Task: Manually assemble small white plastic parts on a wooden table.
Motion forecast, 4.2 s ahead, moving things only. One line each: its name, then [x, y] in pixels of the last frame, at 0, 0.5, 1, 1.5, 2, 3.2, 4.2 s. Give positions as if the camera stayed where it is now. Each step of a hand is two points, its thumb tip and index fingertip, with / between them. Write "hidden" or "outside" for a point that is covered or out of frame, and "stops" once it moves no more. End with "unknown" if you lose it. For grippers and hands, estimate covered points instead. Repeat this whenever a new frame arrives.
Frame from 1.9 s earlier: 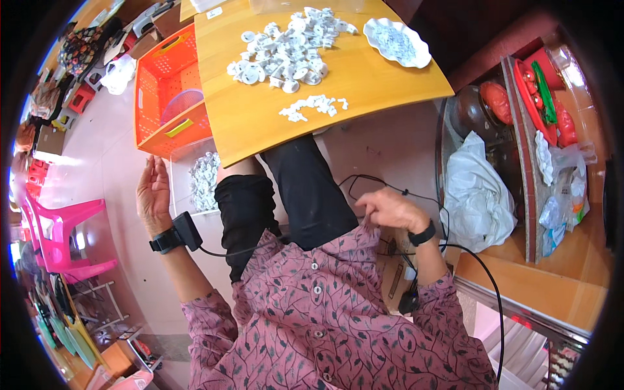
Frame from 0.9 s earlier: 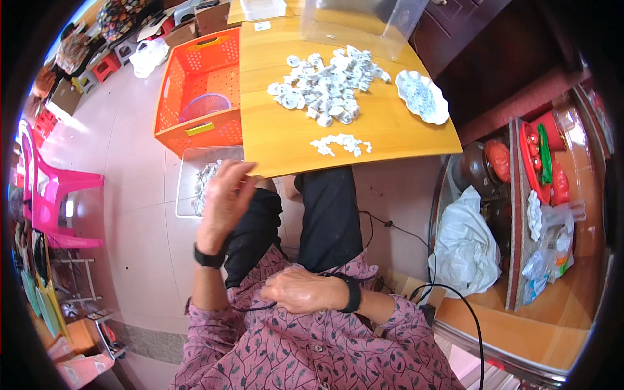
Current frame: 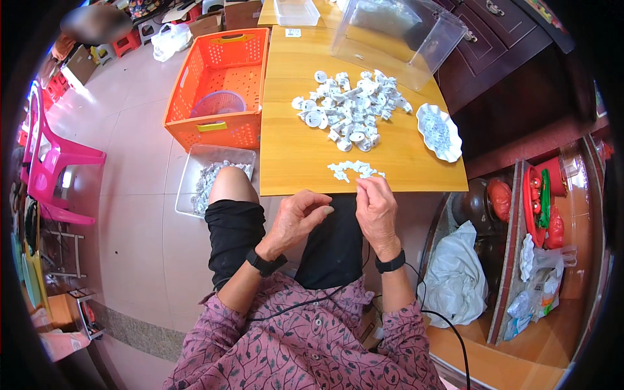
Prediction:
left hand: [326, 210]/[327, 201] [328, 189]/[330, 183] [318, 183]/[323, 178] [318, 184]/[323, 178] [321, 185]/[325, 179] [319, 191]/[322, 186] [317, 187]/[321, 185]
right hand: [363, 188]/[363, 181] [348, 198]/[350, 185] [354, 192]/[356, 190] [354, 194]/[356, 188] [359, 188]/[362, 186] [355, 195]/[354, 187] [330, 182]/[325, 187]

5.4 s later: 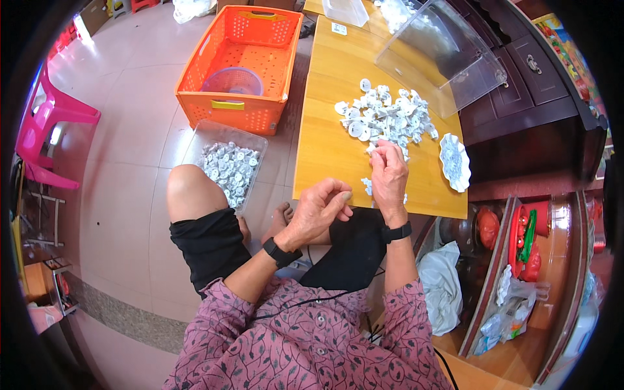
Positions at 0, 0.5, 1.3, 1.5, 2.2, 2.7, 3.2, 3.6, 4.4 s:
round white plastic part: [372, 149] [359, 158] [347, 191] [346, 191] [350, 198] [348, 199] [348, 200] stops
left hand: [344, 194]/[349, 192] [344, 193]/[348, 188] [342, 192]/[351, 182] [342, 194]/[351, 181] [351, 211]/[355, 185] [349, 212]/[353, 186] [349, 215]/[353, 188] [347, 216]/[353, 191] [345, 212]/[348, 193]
right hand: [378, 154]/[379, 152] [368, 160]/[366, 158] [359, 196]/[356, 193] [356, 200]/[356, 196] [363, 204]/[364, 203] [359, 201]/[362, 200] [358, 202]/[361, 201] [357, 203]/[362, 201] [353, 202]/[356, 202]

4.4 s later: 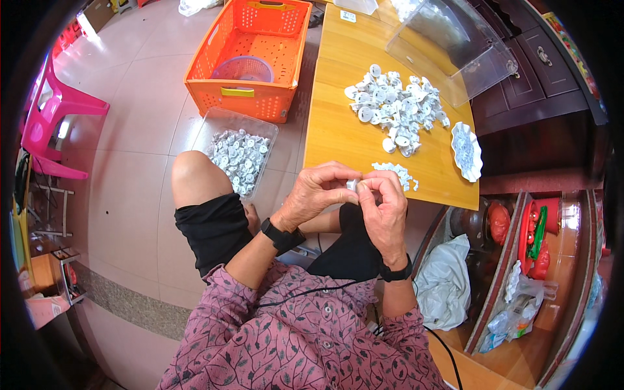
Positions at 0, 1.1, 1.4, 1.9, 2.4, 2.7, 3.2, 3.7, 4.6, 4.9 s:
round white plastic part: [353, 184] [352, 184] [349, 183] [340, 173] [315, 163] [254, 140] hidden hidden hidden hidden
round white plastic part: [388, 144] [388, 144] [388, 144] [388, 144] [388, 144] [388, 144] [388, 144] [366, 147] [350, 145] [346, 155]
left hand: [355, 196]/[359, 177] [353, 197]/[357, 175] [349, 193]/[354, 173] [341, 185]/[344, 165] [318, 170]/[319, 151] [261, 141]/[256, 131] [281, 142]/[276, 132] [327, 162]/[325, 152] [329, 166]/[328, 153] [331, 167]/[331, 151]
right hand: [363, 186]/[366, 186] [363, 185]/[364, 187] [358, 184]/[360, 185] [349, 178]/[352, 177] [329, 176]/[326, 165] [326, 192]/[323, 182] [398, 170]/[399, 160] [371, 154]/[372, 149] [355, 153]/[360, 145] [349, 163]/[358, 154]

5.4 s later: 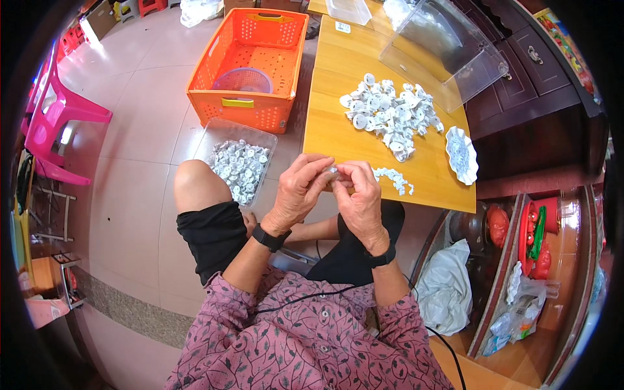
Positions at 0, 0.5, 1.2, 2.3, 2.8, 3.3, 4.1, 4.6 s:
left hand: [327, 174]/[330, 159] [328, 182]/[331, 165] [326, 174]/[328, 167] [316, 165]/[330, 156] [322, 172]/[329, 164] [327, 177]/[332, 169] stops
right hand: [338, 179]/[340, 169] [340, 182]/[340, 171] [364, 202]/[366, 194] [376, 219]/[390, 205] [366, 229]/[368, 227] [396, 205]/[398, 201] [381, 195]/[383, 192] [380, 195]/[381, 193]

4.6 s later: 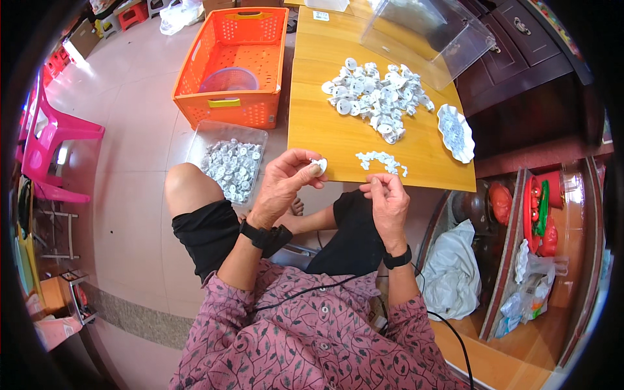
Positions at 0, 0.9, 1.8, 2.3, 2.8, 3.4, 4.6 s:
round white plastic part: [319, 167] [309, 158] [314, 160] [317, 162] [317, 164] [319, 166] [321, 169]
left hand: [315, 167]/[318, 159] [294, 152]/[309, 148] [300, 155]/[311, 149] [303, 157]/[314, 152] [303, 159]/[315, 153] [307, 161]/[318, 155] [310, 163]/[320, 157]
right hand: [372, 180]/[373, 178] [325, 167]/[325, 160] [322, 168]/[327, 155] [322, 167]/[325, 156] [325, 167]/[327, 156] [326, 169]/[328, 159] [325, 173]/[327, 163]

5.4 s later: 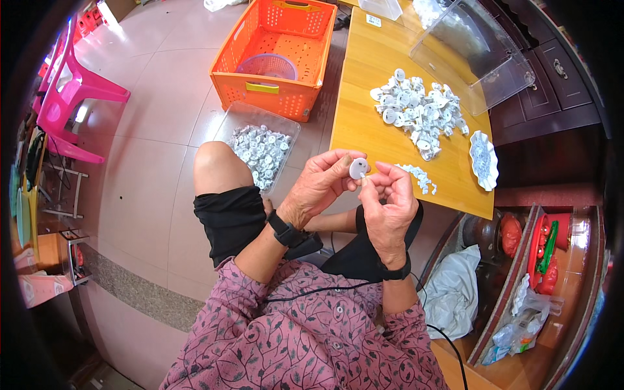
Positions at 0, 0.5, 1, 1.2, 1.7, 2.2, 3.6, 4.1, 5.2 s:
right hand: [365, 181]/[378, 165] [367, 179]/[377, 164] [368, 178]/[378, 164] [367, 179]/[376, 164] [364, 176]/[373, 165] [365, 179]/[370, 180] [361, 177]/[368, 180] stops

